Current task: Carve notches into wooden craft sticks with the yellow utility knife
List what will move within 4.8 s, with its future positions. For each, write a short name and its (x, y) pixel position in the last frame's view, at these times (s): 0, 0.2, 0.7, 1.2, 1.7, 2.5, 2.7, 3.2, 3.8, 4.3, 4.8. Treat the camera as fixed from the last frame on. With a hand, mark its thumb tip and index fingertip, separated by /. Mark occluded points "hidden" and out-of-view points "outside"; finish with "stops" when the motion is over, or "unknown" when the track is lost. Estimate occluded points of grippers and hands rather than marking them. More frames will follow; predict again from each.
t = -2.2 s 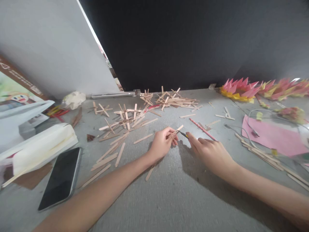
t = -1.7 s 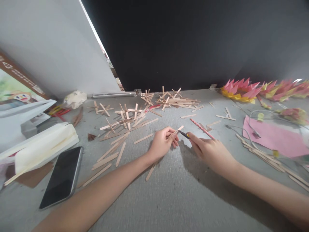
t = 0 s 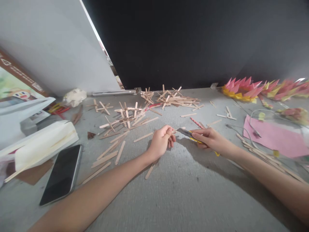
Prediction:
yellow and black utility knife: (197, 140) (197, 140) (198, 140) (196, 134) (194, 137) (191, 140) (190, 136) (187, 137) (195, 137) (191, 137) (192, 138)
wooden craft stick: (176, 131) (176, 130) (176, 130) (174, 130) (181, 136) (181, 138) (180, 138) (180, 138) (171, 124) (177, 127) (176, 129)
left hand: (174, 127)/(174, 134) (174, 127)/(174, 134) (174, 127)/(174, 135) (174, 127)/(175, 133) (183, 137)/(185, 141) (183, 138)/(184, 141) (184, 137)/(184, 141) (182, 141)/(183, 143) (172, 126)/(170, 128) (175, 129)/(178, 129) (176, 132)/(179, 131)
right hand: (192, 135)/(190, 143) (192, 134)/(191, 141) (192, 134)/(186, 138) (195, 129)/(193, 137) (189, 139)/(186, 137) (186, 139)/(184, 139) (185, 138)/(186, 141) (184, 138)/(184, 142) (192, 138)/(189, 129) (192, 140)/(185, 132) (192, 140)/(185, 134)

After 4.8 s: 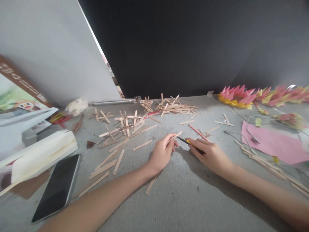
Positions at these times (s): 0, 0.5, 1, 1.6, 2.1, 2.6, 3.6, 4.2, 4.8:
left hand: (176, 139)/(179, 138) (177, 140)/(181, 144) (174, 137)/(178, 139) (174, 135)/(176, 135) (173, 136)/(175, 134) (174, 139)/(176, 132) (175, 139)/(176, 137) (175, 136)/(179, 143) (175, 134)/(176, 145)
right hand: (191, 147)/(185, 141) (193, 149)/(192, 154) (189, 145)/(190, 153) (189, 142)/(197, 152) (189, 144)/(196, 154) (188, 145)/(183, 147) (187, 147)/(192, 157) (187, 146)/(192, 156) (187, 144)/(191, 153)

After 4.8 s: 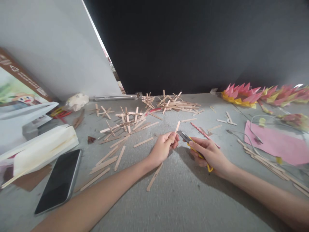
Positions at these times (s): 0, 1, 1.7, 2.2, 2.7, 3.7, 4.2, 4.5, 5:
left hand: (177, 132)/(177, 143) (176, 131)/(177, 141) (175, 133)/(178, 141) (175, 134)/(178, 142) (176, 136)/(179, 141) (178, 138)/(179, 148) (177, 137)/(179, 134) (177, 137)/(178, 132) (176, 135)/(174, 130)
right hand: (189, 142)/(192, 151) (190, 141)/(190, 147) (189, 143)/(194, 152) (189, 143)/(193, 152) (188, 143)/(188, 150) (188, 147)/(188, 153) (189, 145)/(189, 152) (191, 144)/(186, 147) (200, 148)/(188, 138)

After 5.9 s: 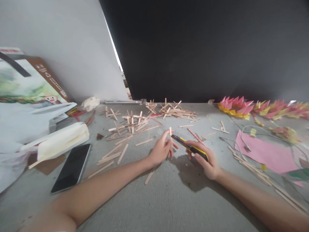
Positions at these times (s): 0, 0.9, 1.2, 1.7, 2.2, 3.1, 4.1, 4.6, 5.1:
yellow and black utility knife: (192, 148) (192, 149) (192, 143) (186, 142) (185, 141) (184, 141) (188, 141) (189, 141) (189, 137)
wooden craft stick: (171, 135) (172, 135) (171, 134) (169, 131) (168, 130) (168, 129) (170, 130) (170, 130) (166, 129)
left hand: (175, 137)/(175, 133) (174, 137)/(171, 141) (173, 137)/(171, 140) (171, 133)/(171, 140) (169, 132)/(170, 139) (169, 132)/(169, 138) (170, 133)/(169, 139) (171, 132)/(169, 139) (167, 130)/(168, 137)
right hand: (195, 154)/(186, 145) (196, 156)/(186, 146) (198, 146)/(188, 140) (191, 145)/(184, 139) (189, 144)/(181, 137) (188, 144)/(180, 136) (191, 141)/(182, 137) (192, 140)/(183, 136) (192, 141)/(188, 133)

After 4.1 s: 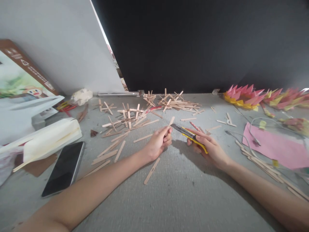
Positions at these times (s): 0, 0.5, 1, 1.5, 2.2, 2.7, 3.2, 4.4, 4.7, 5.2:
yellow and black utility knife: (191, 136) (192, 136) (192, 131) (187, 140) (184, 139) (183, 139) (184, 139) stops
wooden craft stick: (170, 124) (171, 124) (166, 124) (171, 130) (175, 132) (176, 130) (176, 129) (176, 131) (174, 128) (172, 126)
left hand: (171, 127)/(170, 134) (172, 127)/(170, 135) (168, 125)/(168, 133) (173, 131)/(172, 134) (175, 133)/(175, 139) (176, 133)/(176, 138) (175, 132)/(175, 137) (176, 135)/(177, 137) (174, 131)/(174, 133) (173, 129)/(171, 133)
right hand: (195, 137)/(184, 131) (196, 135)/(185, 131) (196, 136)/(190, 127) (176, 134)/(170, 126) (179, 134)/(174, 131) (179, 135)/(174, 134) (179, 135)/(174, 135) (180, 134)/(178, 137) (181, 132)/(180, 134) (179, 132)/(180, 134)

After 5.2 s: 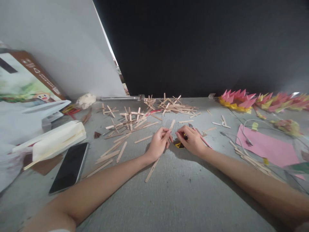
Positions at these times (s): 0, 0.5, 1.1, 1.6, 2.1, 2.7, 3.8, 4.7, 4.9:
yellow and black utility knife: (183, 139) (182, 139) (182, 140) (181, 139) (182, 140) (182, 139) (182, 129) (191, 143) (190, 143)
wooden craft stick: (171, 128) (172, 135) (171, 135) (172, 135) (171, 135) (168, 136) (162, 131) (168, 131) (168, 132)
left hand: (172, 130)/(170, 134) (173, 132)/(170, 137) (173, 132)/(168, 139) (173, 132)/(168, 141) (173, 132)/(166, 140) (165, 125)/(164, 134) (170, 129)/(161, 128) (175, 134)/(170, 128) (175, 134)/(171, 128)
right hand: (177, 133)/(178, 135) (174, 136)/(175, 138) (174, 137)/(174, 138) (175, 137)/(175, 141) (173, 138)/(175, 140) (178, 132)/(178, 135) (185, 132)/(181, 123) (179, 138)/(177, 134) (179, 138)/(176, 135)

